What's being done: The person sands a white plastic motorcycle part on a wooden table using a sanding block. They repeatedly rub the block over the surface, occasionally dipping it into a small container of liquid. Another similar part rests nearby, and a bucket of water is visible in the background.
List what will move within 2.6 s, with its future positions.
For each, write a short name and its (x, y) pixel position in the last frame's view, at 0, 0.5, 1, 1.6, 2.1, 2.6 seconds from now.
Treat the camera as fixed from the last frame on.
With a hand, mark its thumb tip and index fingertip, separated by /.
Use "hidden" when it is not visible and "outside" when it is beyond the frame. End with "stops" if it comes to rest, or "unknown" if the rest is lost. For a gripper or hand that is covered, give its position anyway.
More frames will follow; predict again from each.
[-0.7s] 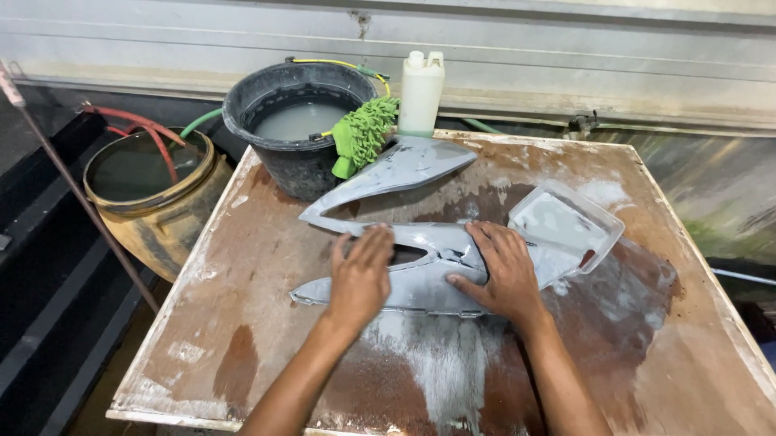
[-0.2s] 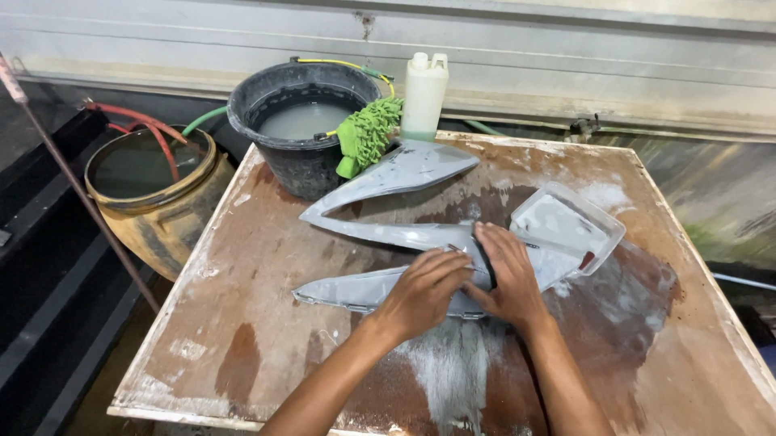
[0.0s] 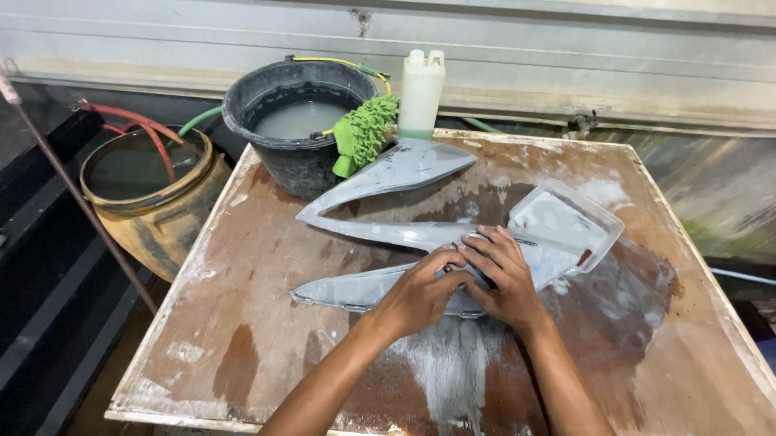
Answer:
small dark reddish sanding block: (453, 265) (494, 266) (456, 235) (451, 228) (468, 230) (478, 226)
left hand: (456, 282)/(470, 276) (418, 289)/(390, 211) (442, 282)/(418, 217) (441, 293)/(427, 220) stops
right hand: (457, 276)/(458, 246) (484, 261)/(488, 254) (464, 258)/(446, 240) (449, 258)/(440, 234) (464, 254)/(456, 238) (471, 246)/(467, 232)

